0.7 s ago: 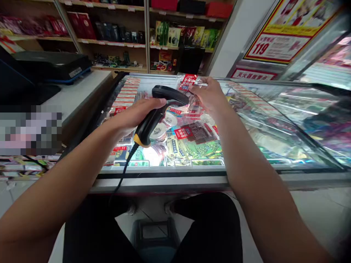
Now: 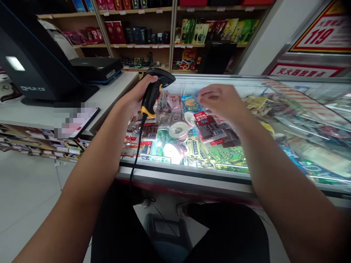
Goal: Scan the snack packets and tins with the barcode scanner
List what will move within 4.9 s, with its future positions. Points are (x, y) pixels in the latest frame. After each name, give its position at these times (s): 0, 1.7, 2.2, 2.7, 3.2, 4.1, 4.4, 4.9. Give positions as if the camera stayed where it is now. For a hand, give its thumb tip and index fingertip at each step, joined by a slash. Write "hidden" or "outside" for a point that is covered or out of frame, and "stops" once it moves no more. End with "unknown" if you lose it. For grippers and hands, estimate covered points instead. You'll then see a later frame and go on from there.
black and yellow barcode scanner: (154, 91) hidden hidden (156, 96) (152, 89) (167, 95) (175, 107) (174, 106)
red-labelled clear snack packet: hidden (195, 94) (212, 105) (211, 104) (211, 104) hidden hidden hidden
red-labelled clear snack packet: hidden hidden (150, 132) (150, 132) (150, 129) (184, 100) (200, 93) (205, 86)
right hand: (197, 101)/(196, 97) (204, 90)/(205, 91) (212, 99)/(215, 99) (161, 118)/(158, 118) (155, 123)/(154, 118) (196, 95)/(196, 95) (211, 89)/(212, 87) (216, 85)/(218, 86)

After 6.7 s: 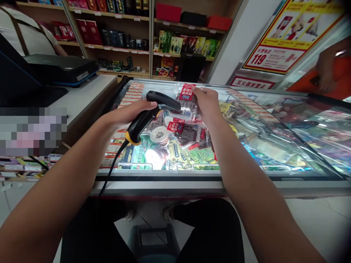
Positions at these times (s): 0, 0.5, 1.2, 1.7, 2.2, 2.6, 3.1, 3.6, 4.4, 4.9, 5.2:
black and yellow barcode scanner: (150, 113) (153, 116) (143, 107) (145, 107) (186, 92) (195, 99) (194, 108) (190, 122) (182, 129) (197, 114) (203, 109)
red-labelled clear snack packet: (185, 103) (187, 103) (192, 106) stops
red-labelled clear snack packet: (184, 132) (184, 132) (184, 132) (184, 132) (173, 133) (174, 133) (148, 108) (144, 108) (138, 108) (132, 118) (133, 118)
left hand: (157, 102)/(158, 113) (162, 104)/(160, 116) (153, 110)/(146, 109) (158, 104)/(156, 104) (172, 122)/(166, 119) (174, 135)/(170, 126) (149, 99)/(147, 100) unknown
right hand: (192, 88)/(194, 95) (193, 88)/(194, 94) (157, 124)/(157, 122) (155, 113)/(154, 113) (176, 91)/(182, 90) (189, 98)/(192, 100) (190, 99)/(186, 103) (180, 116)/(189, 124) (172, 124)/(179, 131) (189, 107)/(187, 112) (195, 101)/(195, 106)

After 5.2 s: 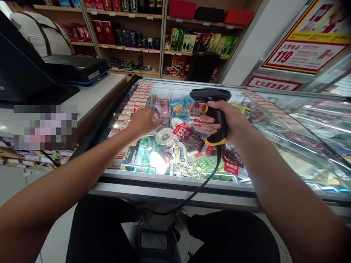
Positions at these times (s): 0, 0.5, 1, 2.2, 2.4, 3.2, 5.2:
black and yellow barcode scanner: (214, 113) (207, 117) (202, 119) (200, 125) (207, 122) (197, 129) (204, 118)
red-labelled clear snack packet: (189, 139) (188, 139) (187, 139) (141, 112) (137, 116) (137, 117) hidden
red-labelled clear snack packet: hidden hidden hidden (188, 139) (188, 139) (180, 141) (145, 119)
left hand: (163, 120)/(156, 120) (183, 135)/(175, 125) (185, 141)/(176, 131) (136, 100)/(139, 93) (137, 103)/(136, 96) (171, 125)/(170, 123) (185, 138)/(188, 130)
right hand: (205, 104)/(204, 109) (197, 109)/(197, 113) (192, 114)/(194, 116) (186, 122)/(192, 129) (192, 122)/(203, 126) (186, 125)/(188, 128) (195, 113)/(198, 115)

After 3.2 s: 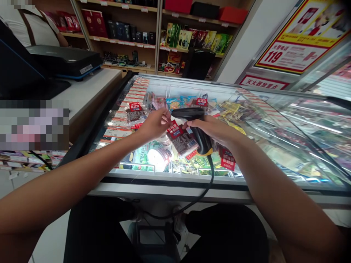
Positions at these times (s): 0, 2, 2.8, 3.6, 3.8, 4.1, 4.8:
black and yellow barcode scanner: (196, 126) (204, 115) (204, 128) (214, 111) (217, 108) (208, 110) (224, 102)
red-labelled clear snack packet: (180, 139) (144, 117) hidden hidden hidden hidden hidden
red-labelled clear snack packet: hidden hidden (149, 121) (138, 118) stops
left hand: (170, 123)/(169, 120) (185, 135)/(188, 127) (142, 104)/(145, 101) (168, 140)/(173, 128) (194, 163)/(201, 145) (206, 155)/(201, 141) (189, 137)/(192, 132)
right hand: (186, 122)/(188, 125) (195, 110)/(197, 112) (192, 128)/(201, 134) (203, 105)/(207, 109) (207, 100)/(210, 106) (202, 101)/(205, 106) (221, 88)/(215, 100)

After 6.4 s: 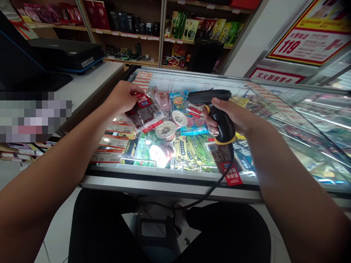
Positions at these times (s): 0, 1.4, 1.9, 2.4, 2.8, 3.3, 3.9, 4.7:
black and yellow barcode scanner: (218, 113) (229, 126) (223, 126) (222, 114) (221, 105) (211, 110) (209, 112) (211, 110)
red-labelled clear snack packet: (196, 107) (196, 107) (196, 107) (196, 107) (196, 107) (196, 107) (182, 107) (159, 102)
red-labelled clear snack packet: (227, 164) (181, 131) (179, 130) (175, 132) (169, 131) (154, 120) (128, 106) (128, 106)
left hand: (142, 99)/(145, 95) (175, 144)/(176, 135) (156, 132)/(171, 133) (165, 139)/(168, 132) (169, 141)/(175, 128) (157, 131)/(160, 118) (179, 146)/(181, 124) (182, 132)/(170, 115)
right hand: (211, 98)/(208, 115) (215, 127)/(226, 137) (217, 136)/(222, 134) unknown

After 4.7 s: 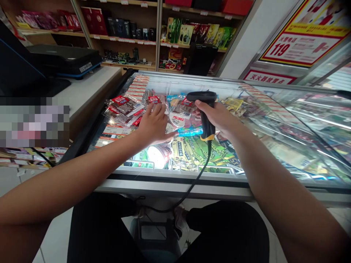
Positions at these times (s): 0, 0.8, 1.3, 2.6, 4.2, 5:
black and yellow barcode scanner: (205, 111) (203, 116) (202, 114) (202, 119) (196, 116) (206, 115)
red-labelled clear snack packet: hidden hidden hidden (171, 108) (163, 107) (163, 107)
red-labelled clear snack packet: (183, 110) (167, 104) (165, 104) (154, 101) stops
left hand: (179, 133)/(166, 116) (179, 137)/(179, 119) (180, 136)/(179, 118) (180, 138)/(178, 119) (183, 139)/(184, 122) (184, 138)/(177, 117)

